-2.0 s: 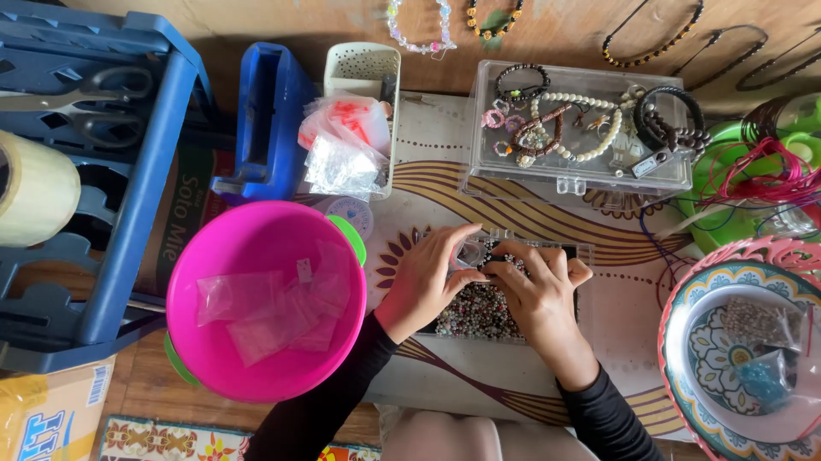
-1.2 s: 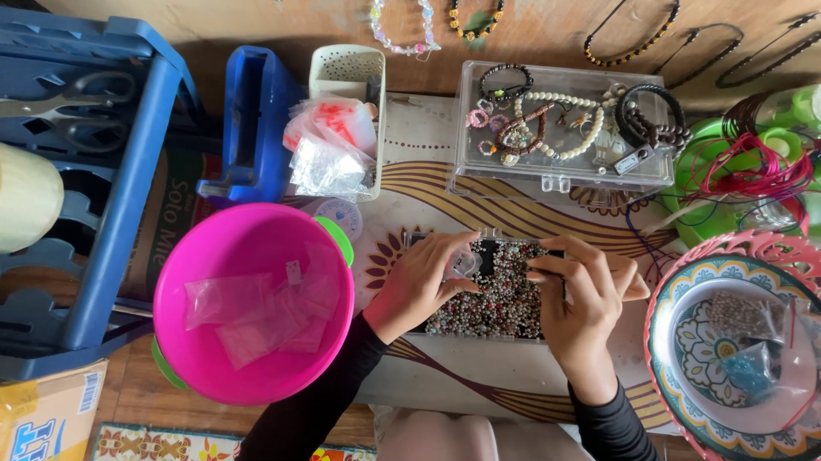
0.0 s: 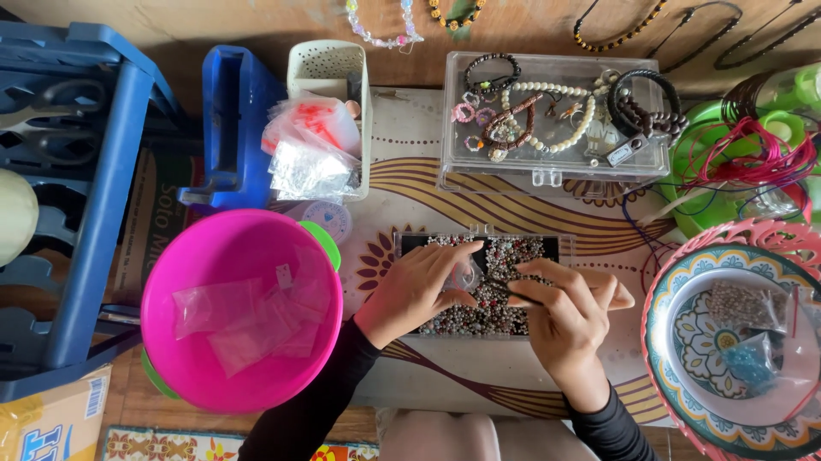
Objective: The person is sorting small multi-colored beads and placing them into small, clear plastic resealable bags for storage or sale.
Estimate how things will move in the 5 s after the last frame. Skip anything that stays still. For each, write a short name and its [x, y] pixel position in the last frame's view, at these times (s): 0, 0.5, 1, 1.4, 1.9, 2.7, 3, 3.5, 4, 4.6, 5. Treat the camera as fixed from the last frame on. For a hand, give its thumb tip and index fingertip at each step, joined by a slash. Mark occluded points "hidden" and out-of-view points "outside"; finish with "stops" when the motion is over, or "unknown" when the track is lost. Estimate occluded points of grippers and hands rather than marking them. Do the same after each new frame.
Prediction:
small clear zip bag of dark beads: [464, 273] [420, 282] [433, 330] [503, 377] [511, 356] [515, 335] [522, 329] [524, 326] [531, 337] [537, 353] [542, 359]
left hand: [478, 302]/[481, 242] [421, 279]/[422, 220] [434, 303]/[463, 269] [535, 412]/[545, 347] [528, 378]/[525, 342] [525, 361]/[513, 313] [527, 357]/[516, 310] [530, 354]/[525, 307] [548, 368]/[548, 314] [546, 358]/[555, 327] [550, 356]/[541, 339]
right hand: [506, 284]/[508, 288] [514, 323]/[514, 312] [533, 341]/[542, 329] [489, 390]/[490, 354] [512, 368]/[512, 335] [513, 356]/[518, 319] [509, 349]/[519, 325] [516, 354]/[522, 323] [548, 355]/[539, 317] [554, 340]/[548, 326] [561, 347]/[556, 336]

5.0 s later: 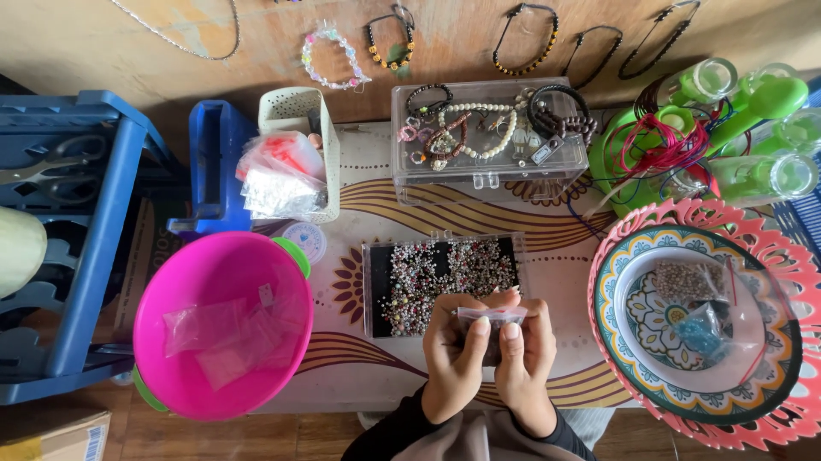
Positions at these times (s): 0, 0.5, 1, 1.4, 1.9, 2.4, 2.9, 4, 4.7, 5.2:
small clear zip bag of dark beads: [491, 333] [492, 331] [493, 333] [497, 334] [493, 332] [495, 333] [494, 333] [496, 331] [511, 339] [542, 383]
left hand: [491, 322]/[482, 309] [484, 321]/[472, 297] [482, 320]/[461, 292] [488, 322]/[462, 312] [482, 319]/[478, 320] [484, 319]/[475, 322] [482, 319]/[476, 320] [505, 332]/[502, 330] [525, 363]/[518, 364] [554, 423]/[563, 424]
right hand: [511, 325]/[507, 317] [504, 321]/[500, 314] [512, 323]/[508, 318] [518, 321]/[511, 318] [514, 323]/[512, 321] [515, 325]/[509, 321] [511, 320]/[508, 319] [516, 332]/[515, 328] [532, 355]/[535, 356] [569, 426]/[575, 429]

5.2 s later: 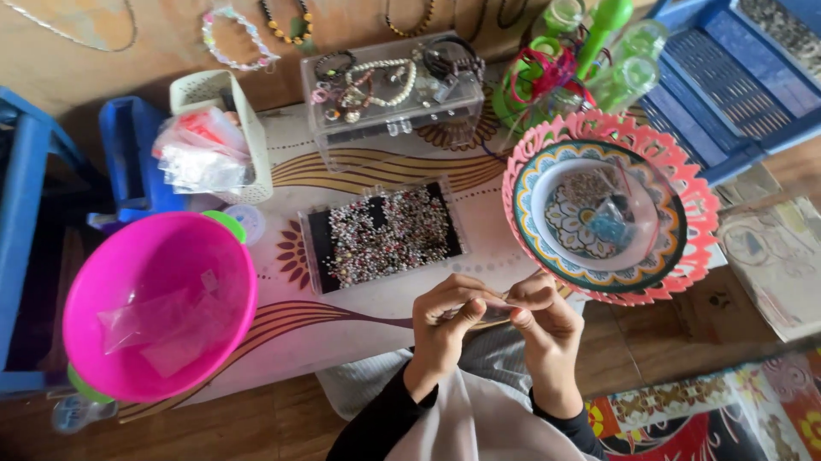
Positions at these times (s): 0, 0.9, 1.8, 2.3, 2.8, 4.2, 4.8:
small clear zip bag of dark beads: [498, 307] [635, 221] [596, 194] [604, 208] stops
left hand: [490, 302]/[500, 305] [654, 214]/[663, 175] [601, 222]/[603, 188] [528, 223]/[533, 178] [143, 311]/[127, 269] [162, 295]/[91, 252] [128, 289]/[59, 250]
right hand: [509, 311]/[516, 314] [675, 211]/[681, 209] [622, 218]/[614, 192] [584, 216]/[587, 197] [230, 280]/[206, 273] [145, 271]/[170, 260] [218, 289]/[226, 288]

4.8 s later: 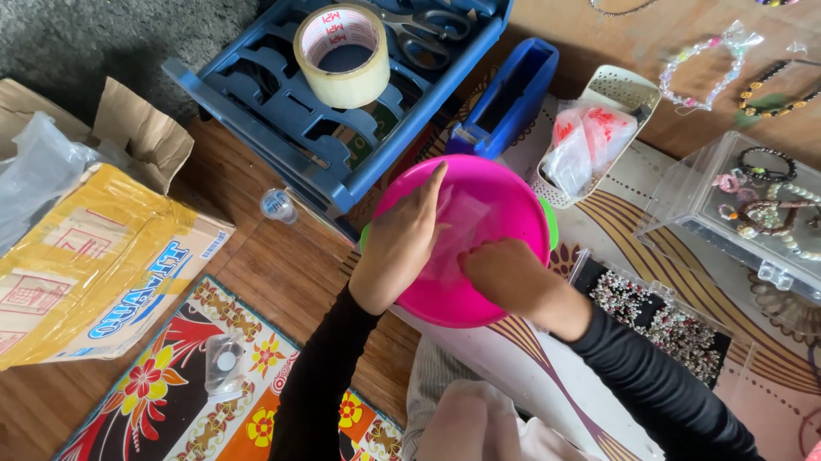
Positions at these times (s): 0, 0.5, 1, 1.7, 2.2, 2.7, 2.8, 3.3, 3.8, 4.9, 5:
small clear zip bag with red seal: [449, 256] [546, 300] [727, 324] [714, 331] [721, 367] [713, 365] [713, 361] [675, 325] [691, 329] [679, 332] [679, 332]
left hand: [440, 224]/[441, 163] [564, 276]/[579, 234] [717, 359]/[773, 292] [723, 358]/[749, 299] [720, 392]/[765, 343] [742, 360]/[763, 358] [735, 355]/[755, 353] [697, 314]/[705, 296] [694, 351]/[731, 310] [682, 354]/[705, 320] [682, 354]/[706, 320]
right hand: [478, 273]/[478, 273] [596, 272]/[569, 279] [713, 337]/[706, 331] [705, 413]/[718, 405] [759, 386]/[769, 365] [750, 376]/[747, 381] [765, 367]/[760, 366] [719, 348]/[729, 335] [715, 348]/[715, 340] [722, 350]/[722, 340] [722, 350]/[723, 343]

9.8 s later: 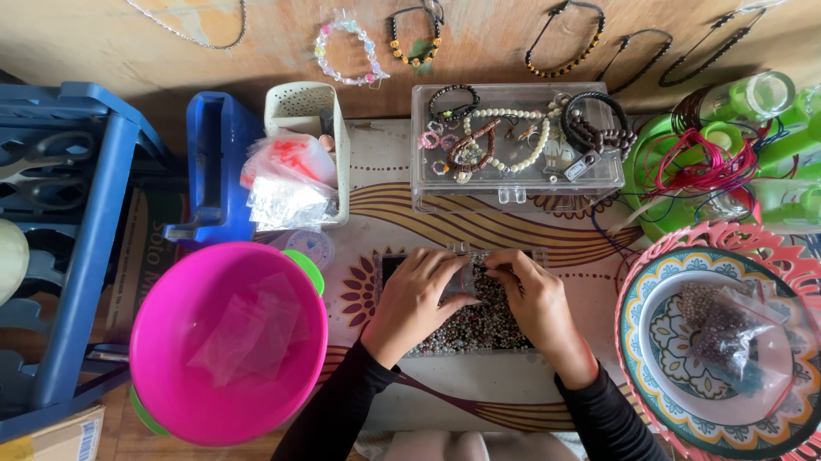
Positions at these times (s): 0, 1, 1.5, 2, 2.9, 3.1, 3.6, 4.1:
small clear zip bag with red seal: [459, 279] [460, 280] [460, 281] [461, 281] [428, 287] [427, 286] [407, 291] [424, 295]
left hand: [476, 297]/[470, 256] [476, 297]/[471, 257] [477, 297]/[469, 257] [477, 300]/[473, 258] [399, 267]/[456, 241] [390, 265]/[456, 237] [433, 314]/[421, 251] [454, 318]/[434, 258]
right hand: [501, 266]/[491, 258] [504, 264]/[497, 259] [509, 261]/[497, 255] [500, 271]/[494, 270] [476, 317]/[474, 304] [488, 302]/[487, 288] [457, 310]/[457, 305] [473, 314]/[471, 306]

